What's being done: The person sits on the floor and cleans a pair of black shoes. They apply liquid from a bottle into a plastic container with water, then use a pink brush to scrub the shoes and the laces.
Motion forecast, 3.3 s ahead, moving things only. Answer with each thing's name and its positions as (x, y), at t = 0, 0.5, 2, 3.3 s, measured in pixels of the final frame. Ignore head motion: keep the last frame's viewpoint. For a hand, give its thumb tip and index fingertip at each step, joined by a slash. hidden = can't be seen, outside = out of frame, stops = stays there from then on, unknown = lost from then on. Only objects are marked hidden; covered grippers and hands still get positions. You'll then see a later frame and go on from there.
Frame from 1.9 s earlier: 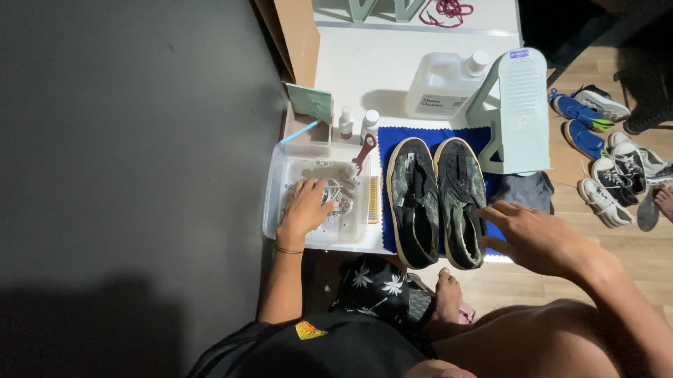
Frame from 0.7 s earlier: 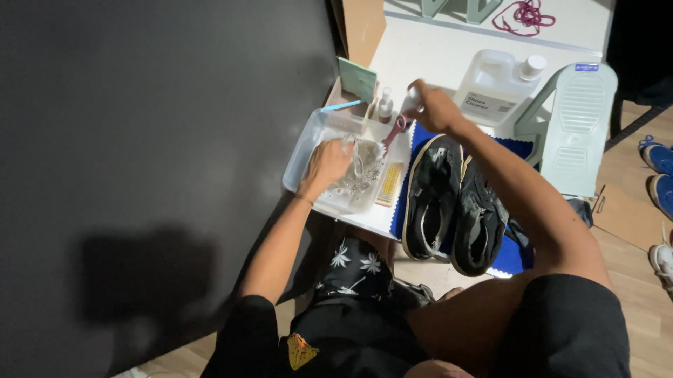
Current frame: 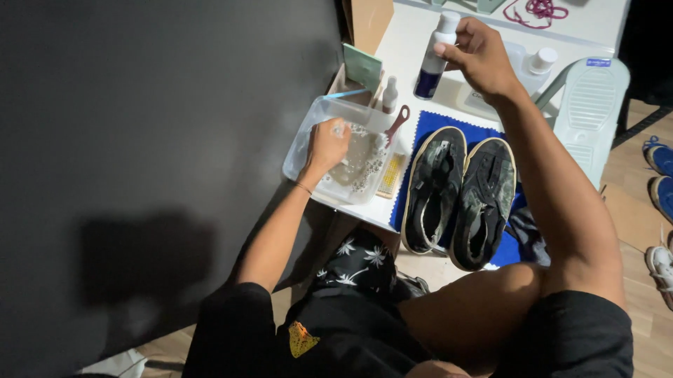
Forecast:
bunch of grey-white shoelaces: (343, 142) (350, 158) (344, 147) (348, 144)
left hand: (348, 129)/(338, 138) (358, 147)/(352, 122) (353, 113)/(343, 139) (329, 139)/(336, 134)
right hand: (437, 50)/(438, 34) (429, 62)/(434, 49) (427, 59)/(435, 52) (447, 50)/(449, 31)

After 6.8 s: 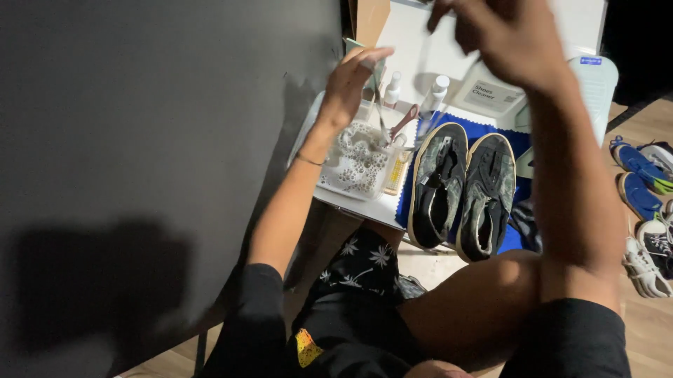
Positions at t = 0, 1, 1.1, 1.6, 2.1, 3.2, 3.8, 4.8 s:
bunch of grey-white shoelaces: (381, 89) (391, 45) (400, 38) (392, 55) (327, 66) (355, 93) (347, 91) hidden
left hand: (371, 63)/(391, 50) (343, 73)/(352, 68) (345, 101)/(352, 96) (373, 99)/(384, 86) (307, 45)/(322, 67) (330, 68)/(342, 65) (326, 75)/(340, 68) (355, 103)/(355, 111)
right hand: (465, 2)/(451, 4) (418, 10)/(403, 11) outside/(399, 5) outside/(416, 18) (373, 100)/(362, 75) (369, 113)/(352, 67) (359, 95)/(361, 83) (407, 125)/(403, 116)

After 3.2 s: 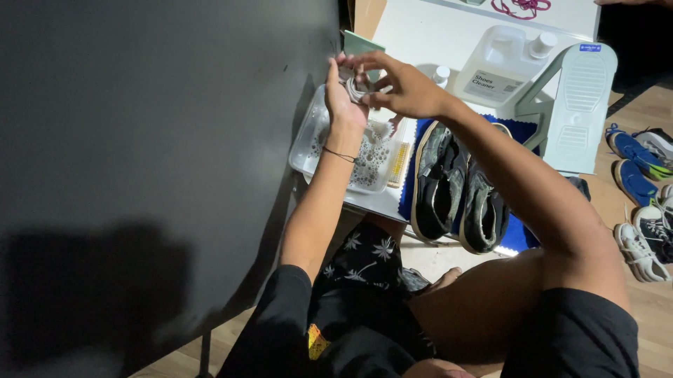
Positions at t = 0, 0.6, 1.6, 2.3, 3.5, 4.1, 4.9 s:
small white-capped bottle of dark cleaner: (440, 78) (440, 78) (440, 78) (440, 78) (440, 78) (448, 64) (469, 40)
bunch of grey-white shoelaces: (354, 85) (346, 83) hidden hidden (344, 119) (332, 113) (350, 125)
pink scrub brush: (395, 123) (395, 123) (399, 124) (412, 120) (404, 117) (407, 90) (407, 90)
left hand: (328, 60)/(341, 57) (324, 67)/(339, 60) (354, 95)/(354, 104) (353, 95)/(348, 126) (337, 91)/(344, 101) (322, 101)/(330, 122) (347, 103)/(356, 106)
right hand: (370, 105)/(352, 58) (359, 87)/(361, 74) (407, 116)/(403, 108) (418, 127)/(417, 125) (412, 114)/(416, 102) (429, 74)/(442, 76) (458, 35)/(436, 39)

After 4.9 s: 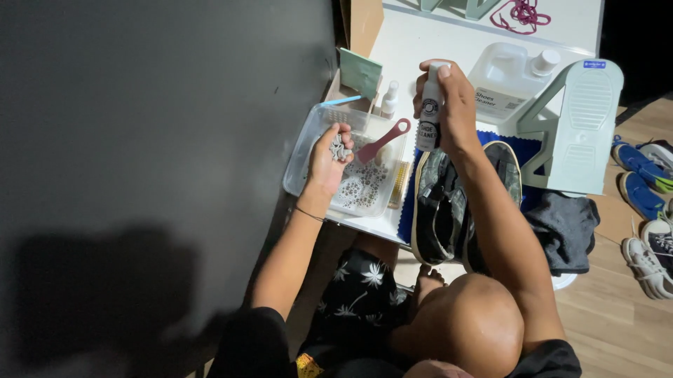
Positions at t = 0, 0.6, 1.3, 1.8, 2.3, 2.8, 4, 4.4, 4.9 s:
small white-capped bottle of dark cleaner: (430, 107) (447, 114) (426, 111) (429, 91) (372, 89) (388, 99) (410, 79) (418, 84) (428, 80)
bunch of grey-white shoelaces: (339, 148) (342, 151) (341, 142) (350, 145) (359, 148) (358, 142) (374, 144) (381, 140) (389, 142)
left hand: (335, 126)/(345, 129) (338, 128)/(348, 131) (328, 125)/(337, 126) (324, 119)/(335, 123) (350, 126)/(372, 124) (357, 137)/(356, 113) (347, 126)/(375, 122) (354, 120)/(387, 106) (359, 123)/(388, 117)
right hand: (442, 68)/(421, 69) (470, 62)/(446, 77) (432, 91)/(416, 99) (412, 101)/(429, 83) (381, 103)/(368, 62) (405, 104)/(377, 78) (409, 84)/(389, 75) (419, 91)/(397, 76) (422, 90)/(405, 72)

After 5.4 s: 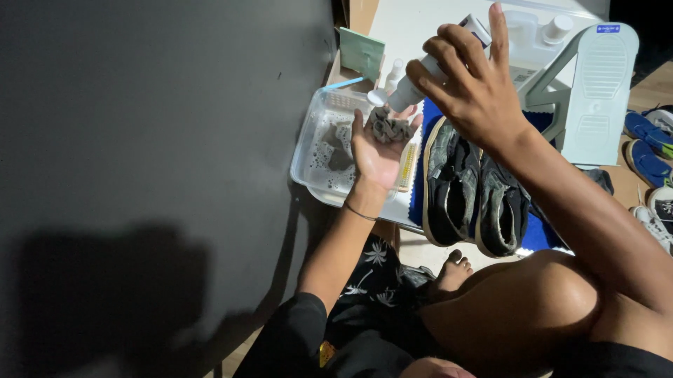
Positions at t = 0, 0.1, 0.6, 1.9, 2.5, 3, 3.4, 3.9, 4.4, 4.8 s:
small white-capped bottle of dark cleaner: (436, 64) (428, 70) (415, 85) stops
bunch of grey-white shoelaces: (389, 127) (386, 125) (388, 126) hidden hidden (354, 145) (340, 136) (355, 136) (341, 144) (345, 130)
pink scrub brush: (375, 126) (375, 126) (375, 126) (375, 126) (375, 126) (373, 132) (365, 140) (398, 113) (372, 137) (375, 127)
left hand: (358, 110)/(389, 98) (355, 108)/(389, 92) (355, 108)/(389, 95) (331, 116)/(342, 115) (322, 116)/(340, 129) (347, 121)/(345, 121) (326, 122)/(334, 132) (346, 111)/(356, 108) (317, 119)/(334, 134) (336, 118)/(346, 113)
right hand: (425, 75)/(409, 58) (421, 79)/(403, 62) (428, 89)/(413, 64) (413, 93)/(428, 77) (449, 97)/(451, 89) (407, 116)/(398, 106) (379, 136)/(379, 135) (364, 140)/(366, 127) (387, 138)/(378, 132) (394, 133)/(391, 125)

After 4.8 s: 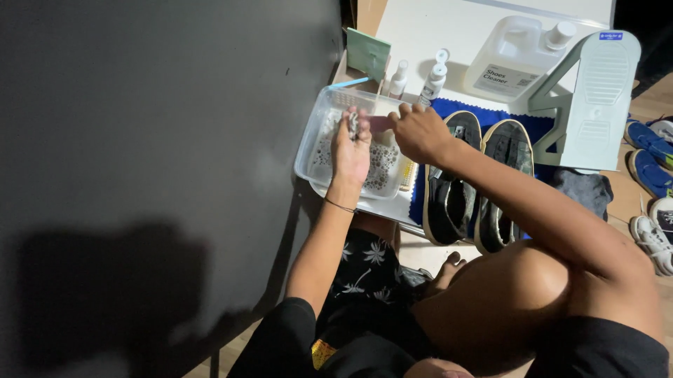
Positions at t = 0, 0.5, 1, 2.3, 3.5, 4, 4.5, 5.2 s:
bunch of grey-white shoelaces: (353, 125) (356, 126) (350, 140) (344, 128) (336, 115) (359, 131) (348, 123) (357, 141)
pink scrub brush: (383, 123) (375, 104) (355, 135) (350, 141) (356, 140) (368, 110) (359, 140) (375, 114)
left hand: (345, 113)/(354, 108) (352, 120)/(346, 109) (324, 114)/(345, 105) (320, 124)/(343, 105) (316, 116)/(331, 93) (334, 120)/(355, 105) (331, 114)/(348, 95) (330, 116)/(351, 105)
right hand: (402, 130)/(399, 122) (388, 113)/(385, 104) (373, 144)/(361, 134) (373, 158)/(359, 140) (378, 156)/(361, 142) (388, 130)/(372, 107) (384, 153)/(365, 135) (395, 141)/(379, 118)

